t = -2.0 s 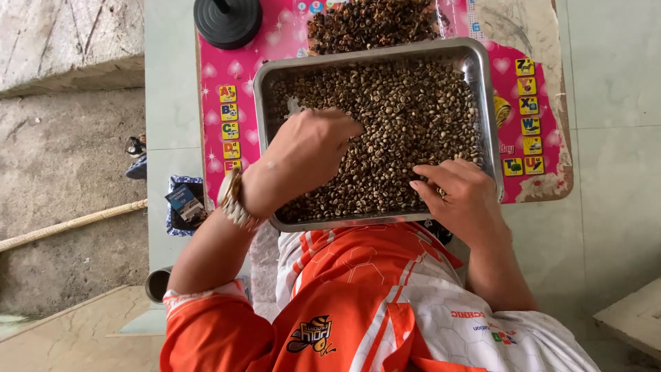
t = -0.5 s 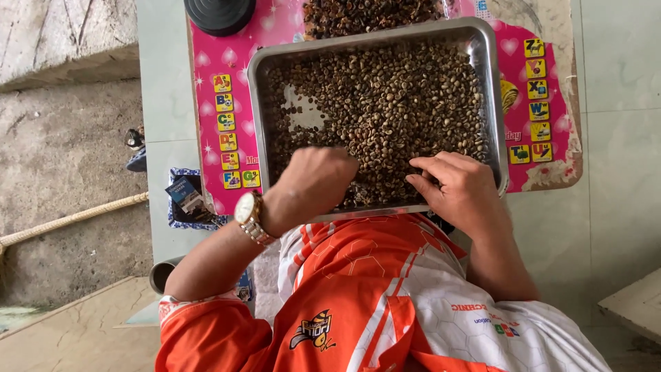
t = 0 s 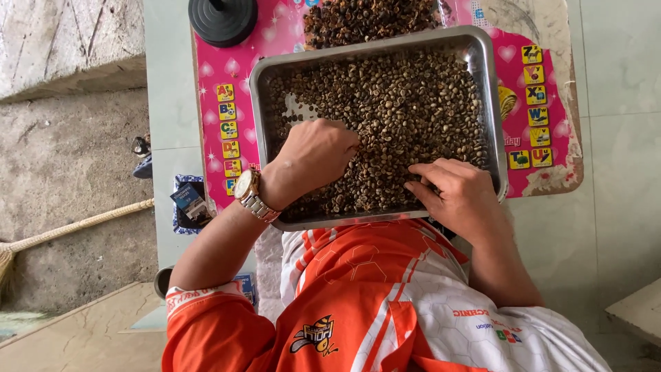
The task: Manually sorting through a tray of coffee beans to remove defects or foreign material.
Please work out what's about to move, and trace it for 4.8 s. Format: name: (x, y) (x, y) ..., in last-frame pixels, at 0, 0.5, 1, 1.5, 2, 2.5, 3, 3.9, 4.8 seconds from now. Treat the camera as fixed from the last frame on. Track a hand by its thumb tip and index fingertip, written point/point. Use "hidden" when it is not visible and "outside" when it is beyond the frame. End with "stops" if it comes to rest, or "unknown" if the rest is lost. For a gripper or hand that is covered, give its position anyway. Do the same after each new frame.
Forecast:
left hand: (352, 144)/(341, 157) (347, 148)/(347, 153) (351, 131)/(347, 143) (357, 29)/(363, 44) (374, 146)/(375, 150) (368, 65)/(359, 80) unknown
right hand: (409, 182)/(409, 170) (407, 182)/(408, 169) (409, 176)/(409, 167) (412, 179)/(410, 163) (401, 168)/(398, 156) (417, 149)/(418, 136) (434, 148)/(430, 133) (448, 183)/(448, 168) (477, 144)/(472, 130)

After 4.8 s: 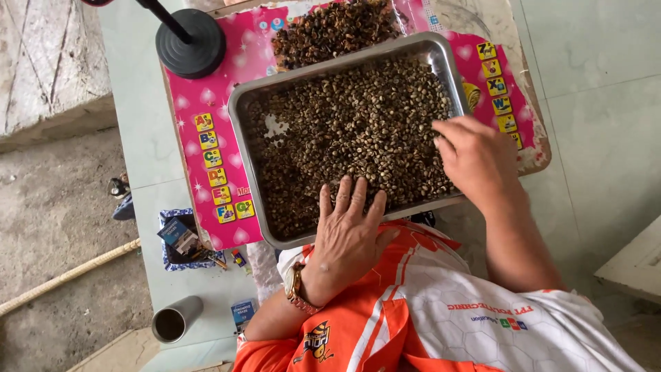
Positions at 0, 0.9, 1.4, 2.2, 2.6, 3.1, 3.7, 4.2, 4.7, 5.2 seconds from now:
left hand: (400, 228)/(382, 191) (378, 226)/(371, 194) (376, 225)/(369, 193) (372, 226)/(366, 196) (371, 225)/(365, 196) (370, 225)/(365, 196) (374, 227)/(367, 198) (372, 229)/(366, 198) (373, 228)/(367, 197) (358, 211)/(352, 188)
right hand: (439, 139)/(433, 127) (409, 177)/(405, 175) (414, 147)/(408, 137) (388, 100)/(390, 103) (373, 110)/(375, 107) (385, 123)/(386, 126) (388, 6)/(392, 18) (364, 109)/(361, 108) (386, 109)/(379, 110) (375, 120)/(370, 121)

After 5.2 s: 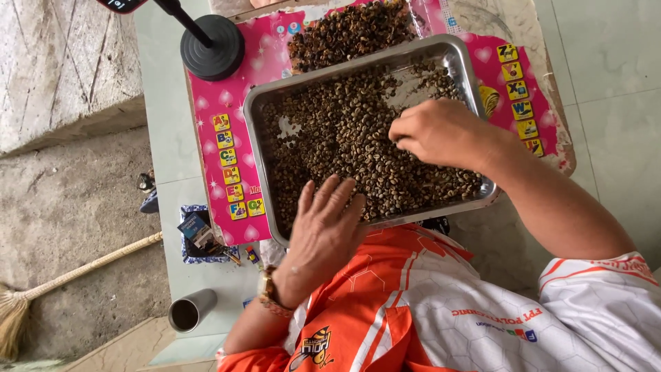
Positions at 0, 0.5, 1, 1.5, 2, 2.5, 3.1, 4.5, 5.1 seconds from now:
green coffee beans: (368, 141) (367, 146) (375, 146) (371, 143) (372, 148) (372, 148) (372, 148) (372, 148) (351, 145)
left hand: (370, 219)/(365, 195) (333, 165)/(329, 169) (355, 131)/(360, 131) (336, 145)/(339, 146) (357, 123)/(362, 122) (331, 113)/(339, 104) (306, 183)/(306, 169) (320, 185)/(319, 171) (324, 173)/(320, 160)
right hand: (389, 129)/(384, 130) (377, 127)/(372, 127) (402, 100)/(391, 102) (402, 129)/(398, 128) (396, 84)/(381, 88) outside (445, 139)/(434, 120) outside/(649, 92) (365, 188)/(352, 159)

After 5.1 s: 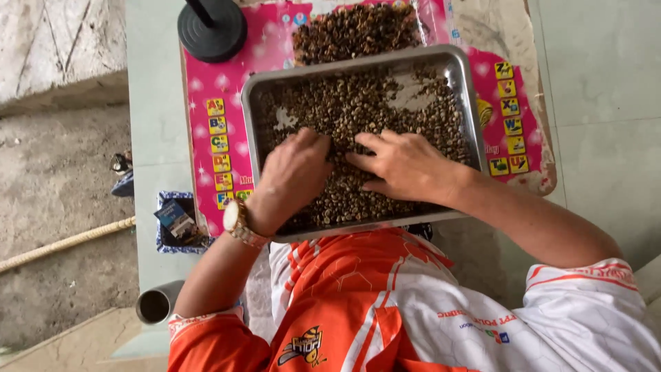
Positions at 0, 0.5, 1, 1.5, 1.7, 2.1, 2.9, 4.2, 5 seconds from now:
green coffee beans: (356, 145) (375, 148) (372, 141) (370, 142) (372, 142) (375, 147) (370, 142) stops
left hand: (328, 170)/(325, 156) (332, 121)/(330, 116) (316, 96)/(313, 94) (320, 134)/(319, 143) (317, 127)/(322, 131) (331, 107)/(343, 98) (314, 139)/(320, 138) (302, 119)/(297, 113) (336, 119)/(337, 115)
right hand: (368, 188)/(358, 159) (386, 108)/(381, 96) (395, 102)/(390, 99) (394, 112)/(390, 106) (396, 124)/(389, 115) (390, 102)/(384, 87) (410, 116)/(407, 110) (401, 109)/(402, 108) (387, 92)/(383, 86)

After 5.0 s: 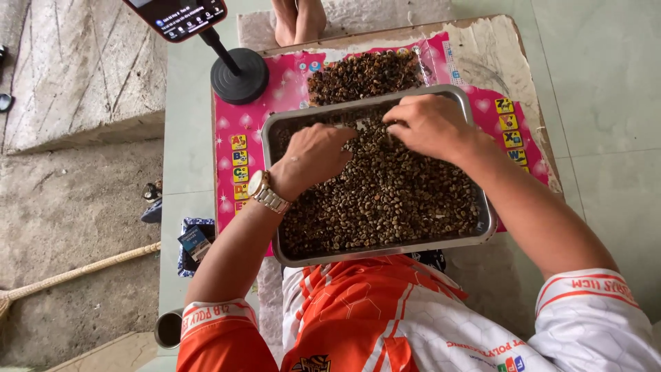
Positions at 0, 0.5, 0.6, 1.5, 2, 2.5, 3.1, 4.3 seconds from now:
left hand: (344, 154)/(346, 150) (341, 182)/(344, 174) (339, 183)/(341, 175) (328, 176)/(336, 166) (320, 175)/(324, 161) (348, 200)/(357, 194) stops
right hand: (392, 129)/(388, 123) (371, 130)/(366, 128) (370, 130)/(364, 128) (376, 132)/(380, 134) (391, 91)/(382, 79) (407, 180)/(401, 172) (412, 181)/(404, 182) (397, 181)/(397, 171)

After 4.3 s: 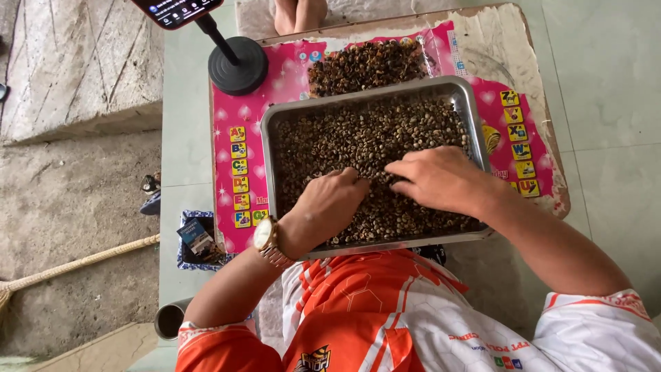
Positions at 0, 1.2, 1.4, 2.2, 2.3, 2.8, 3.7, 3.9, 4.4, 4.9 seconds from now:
green coffee beans: (374, 165) (377, 178) (379, 181) (379, 181) (379, 181) (379, 185) (377, 175) (383, 177) stops
left hand: (347, 193)/(356, 187) (327, 210)/(327, 193) (327, 209)/(327, 193) (324, 204)/(323, 191) (326, 200)/(327, 186) (324, 169)/(327, 158) (332, 150)/(331, 149) (333, 157)/(329, 167) (319, 173)/(322, 178) (317, 202)/(323, 191)
right hand: (397, 178)/(397, 168) (395, 128)/(398, 127) (398, 122)/(400, 123) (400, 85)/(401, 96) (396, 64)/(395, 77) (377, 139)/(373, 133) (382, 129)/(386, 134) (393, 98)/(393, 99) (418, 112)/(413, 100) (424, 148)/(422, 132)

